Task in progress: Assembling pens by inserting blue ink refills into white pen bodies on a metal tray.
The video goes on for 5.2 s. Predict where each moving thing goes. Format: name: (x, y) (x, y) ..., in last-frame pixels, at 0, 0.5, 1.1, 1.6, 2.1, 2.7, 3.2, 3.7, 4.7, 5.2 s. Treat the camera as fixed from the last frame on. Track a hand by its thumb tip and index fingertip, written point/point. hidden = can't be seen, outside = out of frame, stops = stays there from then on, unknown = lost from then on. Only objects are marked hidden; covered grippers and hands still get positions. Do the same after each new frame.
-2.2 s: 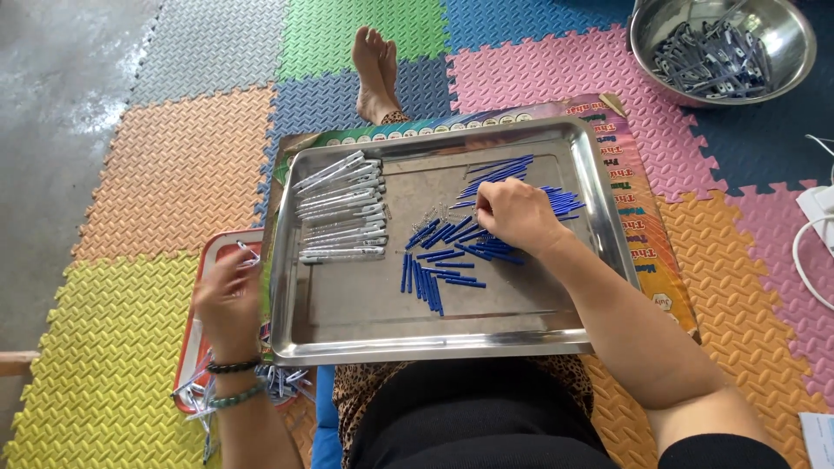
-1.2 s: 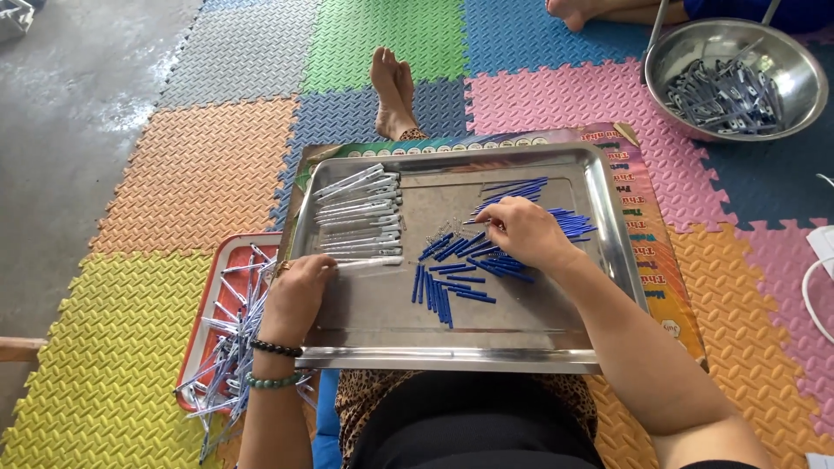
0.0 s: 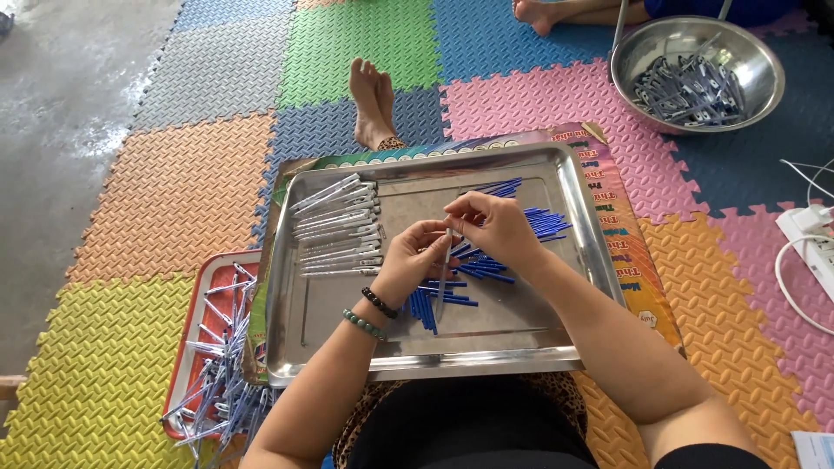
white pen body: (444, 266) (445, 265) (444, 264) (440, 265) (438, 264) (437, 264) (436, 270) (444, 283) (441, 265) (432, 256)
thin blue ink refill: hidden hidden hidden hidden (479, 219) (468, 210) (459, 215) (464, 230) hidden hidden
left hand: (445, 235)/(446, 224) (441, 233)/(441, 219) (439, 233)/(439, 213) (439, 232)/(445, 217) (438, 231)/(441, 217) (436, 230)/(438, 213) (438, 235)/(442, 221) (452, 250)/(460, 236) (435, 231)/(441, 211) (417, 219)/(421, 199)
right hand: (451, 222)/(446, 212) (446, 223)/(444, 214) (447, 222)/(442, 220) (491, 200)/(489, 191) (502, 219)/(505, 216) (479, 206)/(476, 204) (470, 211)/(470, 207) (466, 213)/(463, 210) (445, 222)/(440, 218) (464, 243)/(463, 241)

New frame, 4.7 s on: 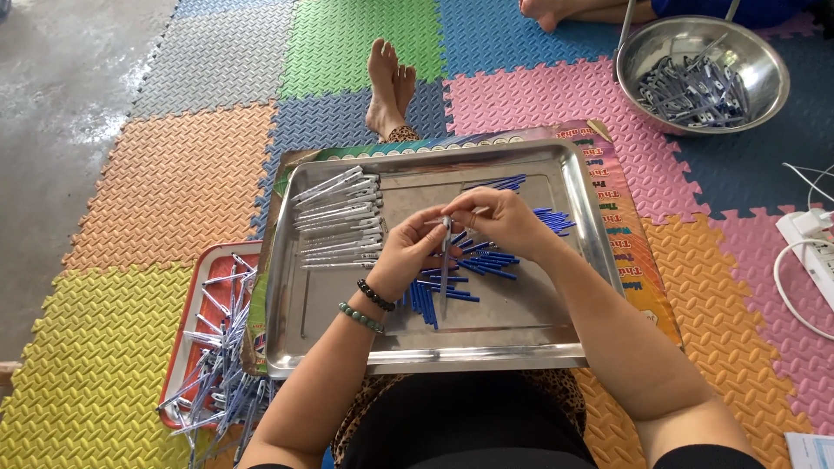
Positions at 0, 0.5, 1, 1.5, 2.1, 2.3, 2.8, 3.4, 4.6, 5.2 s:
white pen body: (444, 261) (436, 252) (433, 254) (438, 265) (441, 267) (442, 270) (446, 267) (445, 265) (456, 232) (455, 232)
short blue pen tube: hidden (455, 243) (453, 223) (458, 216) (460, 213) (461, 214) (461, 215) (457, 217) (476, 189) (475, 189)
left hand: (440, 226)/(446, 207) (422, 214)/(426, 194) (427, 220)/(432, 208) (439, 230)/(444, 218) (443, 235)/(450, 219) (447, 237)/(453, 221) (448, 237)/(455, 225) (446, 233)/(451, 225) (454, 246)/(456, 227) (452, 244)/(455, 225)
right hand: (451, 217)/(446, 213) (467, 239)/(466, 237) (463, 227)/(467, 223) (466, 207)/(464, 205) (467, 201)/(472, 197) (466, 202)/(470, 194) (458, 209)/(466, 193) (456, 208)/(458, 197) (480, 178)/(479, 178) (480, 182)/(476, 181)

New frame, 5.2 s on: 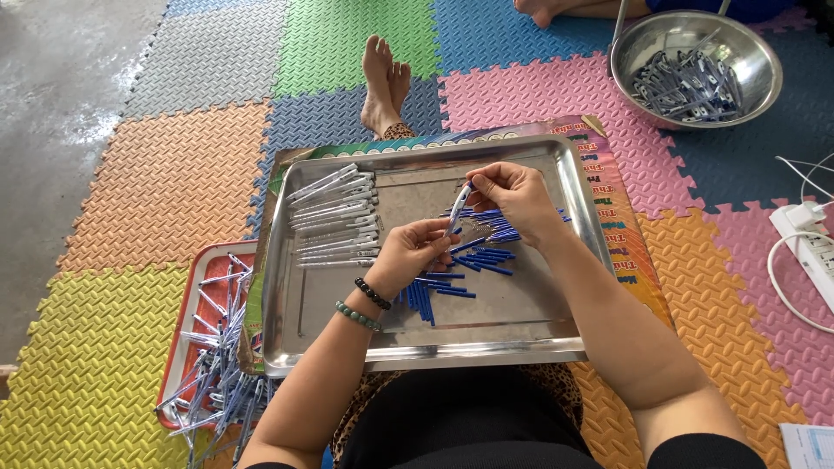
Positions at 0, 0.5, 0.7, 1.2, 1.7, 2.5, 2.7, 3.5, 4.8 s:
white pen body: (451, 227) (451, 227) (451, 227) (452, 225) (451, 227) (306, 170) (235, 201) hidden hidden
white pen body: (336, 264) (336, 264) (336, 264) (336, 264) (336, 264) (336, 264) (336, 264) (336, 264) (443, 252)
left hand: (448, 239)/(451, 220) (448, 239)/(450, 220) (449, 241)/(450, 221) (447, 241)/(449, 222) (446, 244)/(449, 225) (329, 187)/(329, 179) (258, 227)/(247, 219) (232, 224)/(228, 210) (446, 235)/(439, 201)
right hand: (475, 176)/(471, 176) (474, 178)/(470, 179) (473, 181)/(471, 183) (473, 181)/(473, 181) (474, 185)/(472, 185) (455, 231)/(457, 229) (458, 234)/(458, 236) (462, 230)/(458, 231) (454, 202)/(454, 191)

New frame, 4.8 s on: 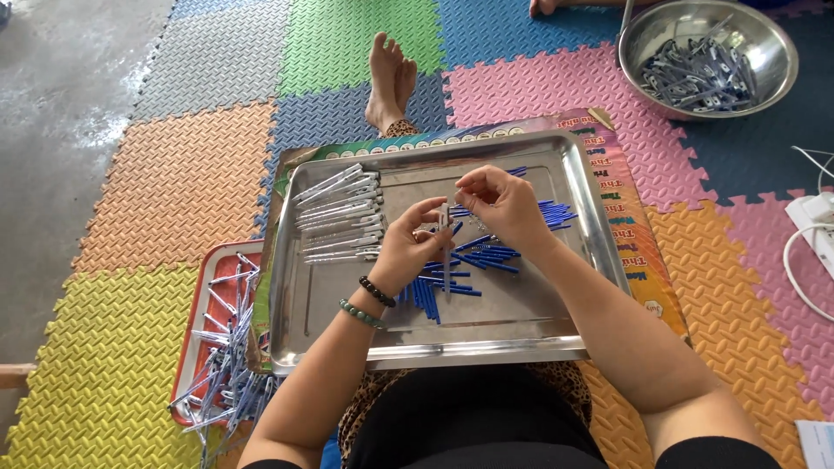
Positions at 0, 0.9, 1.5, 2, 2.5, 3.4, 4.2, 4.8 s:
thin blue ink refill: hidden hidden hidden hidden (484, 208) (474, 193) hidden hidden
short blue pen tube: hidden hidden hidden hidden hidden hidden (464, 244) (449, 219)
left hand: (450, 231)/(443, 197) (455, 235)/(445, 209) (457, 238)/(447, 213) (454, 233)/(446, 209) (446, 229)/(439, 196) (444, 233)/(446, 208) (441, 225)/(437, 194) (440, 224)/(435, 195)
right hand: (458, 197)/(458, 187) (452, 205)/(449, 202) (453, 204)/(450, 205) (453, 207)/(447, 204) (512, 209)/(510, 206) (497, 172)/(492, 174) (466, 241)/(472, 237) (462, 222)/(461, 216)

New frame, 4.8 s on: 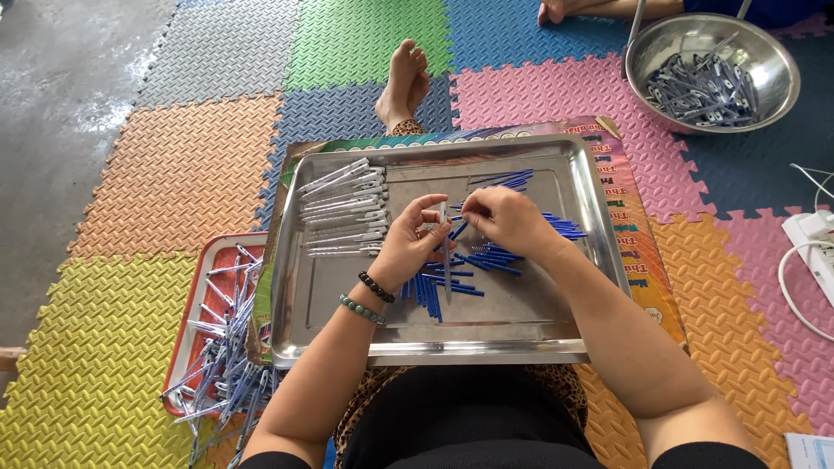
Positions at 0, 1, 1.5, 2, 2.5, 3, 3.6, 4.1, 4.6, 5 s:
white pen body: (446, 248) (452, 250) (449, 245) (460, 229) stops
short blue pen tube: (455, 218) (471, 196) (468, 187) (481, 184) (480, 185) (479, 189) hidden hidden hidden hidden
left hand: (446, 222)/(442, 193) (456, 235)/(460, 215) (452, 226)/(454, 217) (455, 239)/(461, 222) stops
right hand: (468, 221)/(467, 215) (468, 189)/(472, 175) (460, 204)/(468, 167) (487, 169)/(490, 161) (486, 169)/(488, 164) (480, 177)/(486, 171) (479, 179)/(476, 186) (476, 182)/(481, 192) (473, 186)/(485, 199) (473, 184)/(481, 193)

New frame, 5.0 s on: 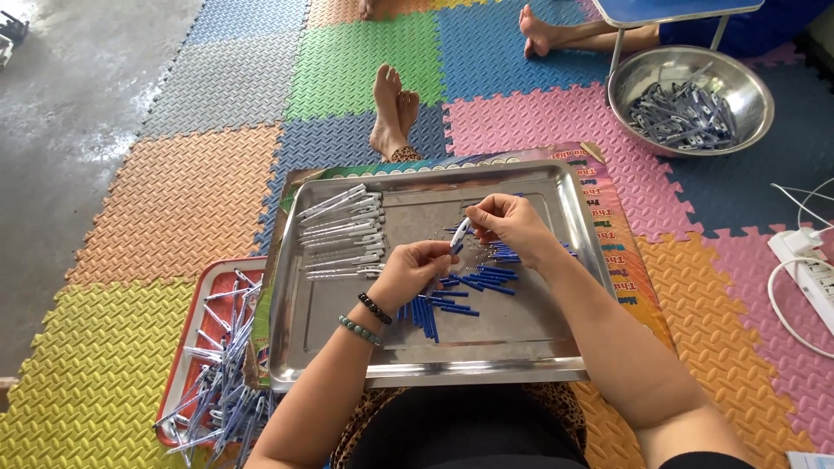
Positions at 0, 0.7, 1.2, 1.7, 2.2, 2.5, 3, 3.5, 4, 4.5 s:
white pen body: (451, 249) (453, 256) (449, 249) (448, 248) (230, 228) hidden hidden hidden hidden hidden
white pen body: (344, 276) (344, 276) (344, 276) (344, 276) (344, 276) (344, 276) (344, 276) (363, 275) (423, 264) (445, 276)
left hand: (447, 261)/(453, 246) (447, 266)/(452, 250) (445, 259)/(450, 245) (444, 255)/(449, 243) (246, 254)/(227, 235) (234, 359)/(228, 355) (218, 311)/(182, 310) (369, 289)/(374, 275) (434, 254)/(429, 220) (452, 262)/(445, 233)
right hand: (467, 208)/(475, 217) (468, 215)/(484, 226) (470, 208)/(473, 219) (472, 206)/(470, 213) (473, 242)/(476, 241) (475, 241)/(479, 237) (474, 236)/(477, 236) (471, 234)/(463, 226) (459, 229)/(455, 222) (452, 230)/(451, 223)

